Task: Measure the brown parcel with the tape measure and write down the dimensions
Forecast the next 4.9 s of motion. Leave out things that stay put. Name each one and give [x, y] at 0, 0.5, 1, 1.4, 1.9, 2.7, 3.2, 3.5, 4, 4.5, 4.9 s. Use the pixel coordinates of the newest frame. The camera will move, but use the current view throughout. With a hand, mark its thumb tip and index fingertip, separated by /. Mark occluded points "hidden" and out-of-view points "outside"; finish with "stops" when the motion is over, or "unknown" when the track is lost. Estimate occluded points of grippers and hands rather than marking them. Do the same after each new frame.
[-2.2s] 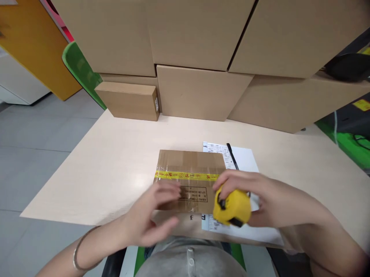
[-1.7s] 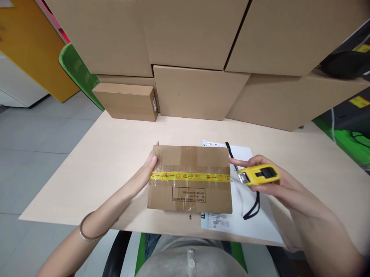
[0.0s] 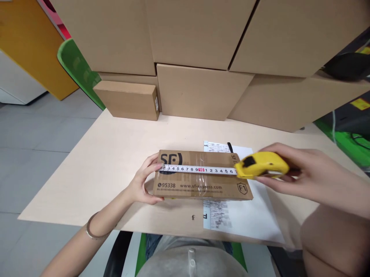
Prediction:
brown parcel with yellow tape: [202, 175] [193, 180] [192, 185] [192, 183] stops
yellow tape measure: [262, 165] [177, 146] [188, 182] stops
black pen: [231, 148] [231, 148] [231, 148] [234, 158] [238, 156] [254, 169] [253, 170] [254, 169] [252, 168] stops
left hand: [161, 201]/[160, 165] [156, 193]/[149, 149] unknown
right hand: [251, 177]/[251, 166] [174, 163]/[171, 141] [183, 181]/[180, 171] [229, 152]/[238, 160] [238, 157]/[241, 167] [226, 174]/[234, 176] stops

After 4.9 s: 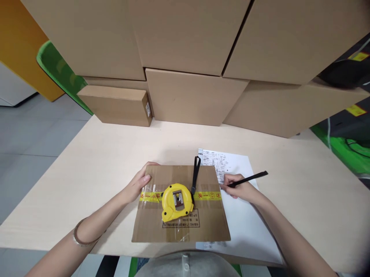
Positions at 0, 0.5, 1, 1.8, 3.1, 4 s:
yellow tape measure: [177, 201] [177, 201] [177, 201] [177, 201] [177, 201] [158, 204]
black pen: [247, 179] [246, 177] [246, 176] [247, 175] [223, 169] [205, 180]
left hand: [150, 174]/[158, 169] [149, 174]/[158, 169] [151, 174]/[158, 169] [150, 174]/[158, 169] [149, 174]/[156, 158] [136, 170]/[161, 173]
right hand: [220, 187]/[230, 189] [220, 188]/[231, 189] [220, 186]/[231, 189] [220, 185]/[230, 188] [222, 179]/[229, 187] [156, 220]/[145, 194]

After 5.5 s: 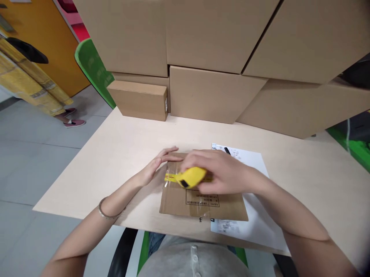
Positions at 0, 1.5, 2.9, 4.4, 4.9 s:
brown parcel with yellow tape: [203, 187] [203, 184] [211, 181] [205, 181] [203, 185]
yellow tape measure: [191, 178] hidden [182, 160] [211, 182] [207, 182]
left hand: [162, 160]/[181, 160] [193, 223]/[202, 199] unknown

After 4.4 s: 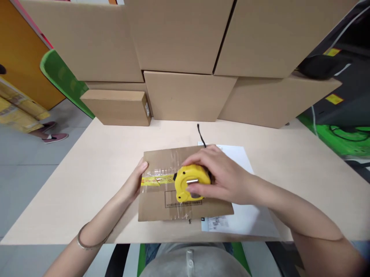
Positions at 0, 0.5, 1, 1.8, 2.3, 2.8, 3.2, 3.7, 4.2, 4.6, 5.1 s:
black pen: [214, 160] [214, 160] [247, 159] [247, 165] [247, 165] [247, 166] [247, 166] [248, 165] [247, 166] [247, 165] [234, 155]
left hand: [148, 162]/[157, 156] [154, 163]/[161, 162] unknown
right hand: [185, 188]/[185, 168] [222, 148]/[230, 154] [223, 167]/[230, 170] [227, 177]/[235, 175] [228, 178]/[235, 175] [226, 179]/[234, 177] [226, 179]/[234, 177] [227, 178]/[233, 177] [228, 178]/[234, 176] [229, 179]/[234, 176] [223, 167]/[236, 173]

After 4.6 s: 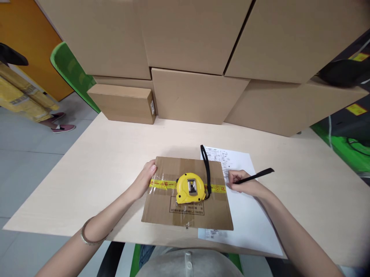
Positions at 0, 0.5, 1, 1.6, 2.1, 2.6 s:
yellow tape measure: [191, 188] [191, 188] [191, 188] [161, 179] [225, 175] [231, 178]
black pen: [253, 176] [240, 165] [207, 172] stops
left hand: [154, 164]/[164, 162] [155, 164]/[163, 157] [147, 162]/[165, 164] [138, 163]/[165, 161] [156, 176]/[165, 166] [155, 173]/[164, 165]
right hand: [231, 186]/[237, 184] [226, 173]/[239, 181] [224, 166]/[225, 166] [158, 194]/[151, 169] [220, 187]/[213, 172] [223, 188]/[215, 173]

